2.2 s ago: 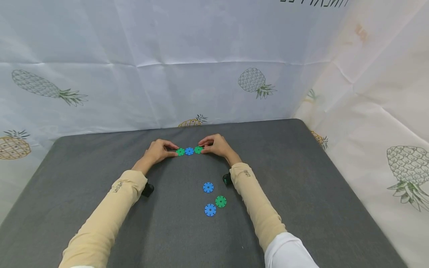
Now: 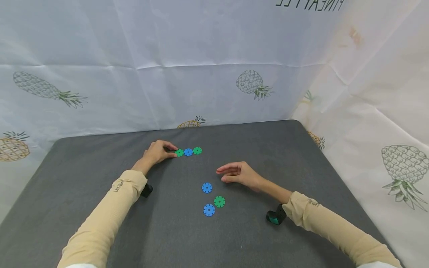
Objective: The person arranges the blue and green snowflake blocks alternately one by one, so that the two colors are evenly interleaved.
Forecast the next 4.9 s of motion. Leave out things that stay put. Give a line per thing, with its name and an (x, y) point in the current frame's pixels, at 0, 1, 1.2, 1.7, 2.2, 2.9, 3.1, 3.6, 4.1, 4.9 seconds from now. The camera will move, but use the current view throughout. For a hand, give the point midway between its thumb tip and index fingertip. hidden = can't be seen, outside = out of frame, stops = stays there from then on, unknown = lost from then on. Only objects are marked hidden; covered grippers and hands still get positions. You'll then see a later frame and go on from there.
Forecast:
blue snowflake block: (207, 188) (207, 188) (207, 188) (207, 188) (207, 188) (207, 188) (207, 188) (207, 186) (212, 183) (219, 175)
right hand: (220, 178) (219, 194) (217, 191) (214, 189) (209, 187) (205, 189) (205, 188) (205, 189) (211, 184) (218, 175)

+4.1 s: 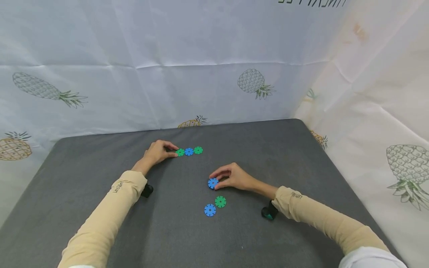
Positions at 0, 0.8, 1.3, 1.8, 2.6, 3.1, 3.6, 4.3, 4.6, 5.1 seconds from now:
blue snowflake block: (213, 183) (220, 176) (225, 168) (223, 158) (217, 147) (214, 146) (211, 146) (208, 148) stops
right hand: (213, 185) (220, 176) (226, 169) (223, 159) (218, 147) (215, 146) (210, 146) (207, 147) stops

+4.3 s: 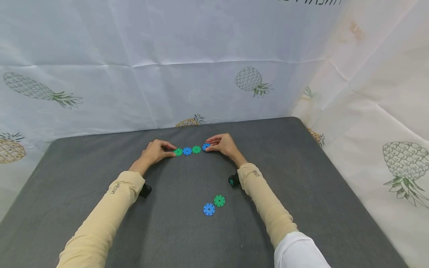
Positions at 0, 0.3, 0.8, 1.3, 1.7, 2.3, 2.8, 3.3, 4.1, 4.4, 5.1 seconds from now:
right hand: (205, 146) (205, 147) (204, 147) (204, 147) (205, 147) (205, 147) (205, 147) (207, 145) (220, 154) (221, 160) (220, 179)

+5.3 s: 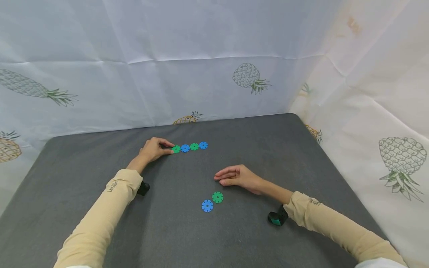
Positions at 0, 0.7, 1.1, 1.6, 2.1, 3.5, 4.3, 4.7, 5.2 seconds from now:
green snowflake block: (218, 197) (218, 197) (218, 197) (218, 198) (220, 196) (225, 171) (225, 158) (226, 151) (228, 142)
right hand: (219, 181) (220, 194) (218, 198) (217, 201) (220, 198) (225, 171) (227, 158) (228, 151) (229, 143)

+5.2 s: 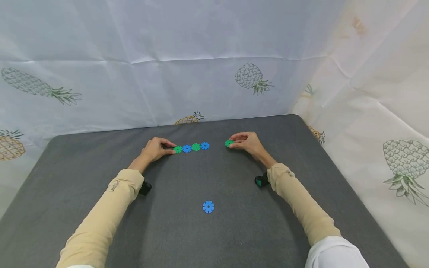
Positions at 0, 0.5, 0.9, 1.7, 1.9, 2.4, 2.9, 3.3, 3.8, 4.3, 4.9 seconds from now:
green snowflake block: (229, 143) (222, 140) (218, 143) (215, 144) stops
right hand: (230, 143) (223, 139) (218, 143) (214, 143) (214, 143) (213, 144) (216, 145) (216, 143) (216, 143) (216, 142) (221, 140)

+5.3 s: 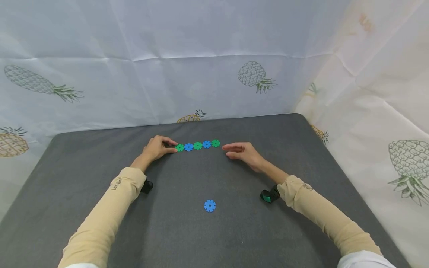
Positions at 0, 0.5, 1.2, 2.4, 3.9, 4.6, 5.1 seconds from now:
blue snowflake block: (210, 205) (210, 205) (210, 205) (210, 205) (213, 199) (221, 181) (227, 170)
right hand: (226, 152) (226, 166) (223, 182) (212, 204) (214, 201) (222, 182) (229, 171)

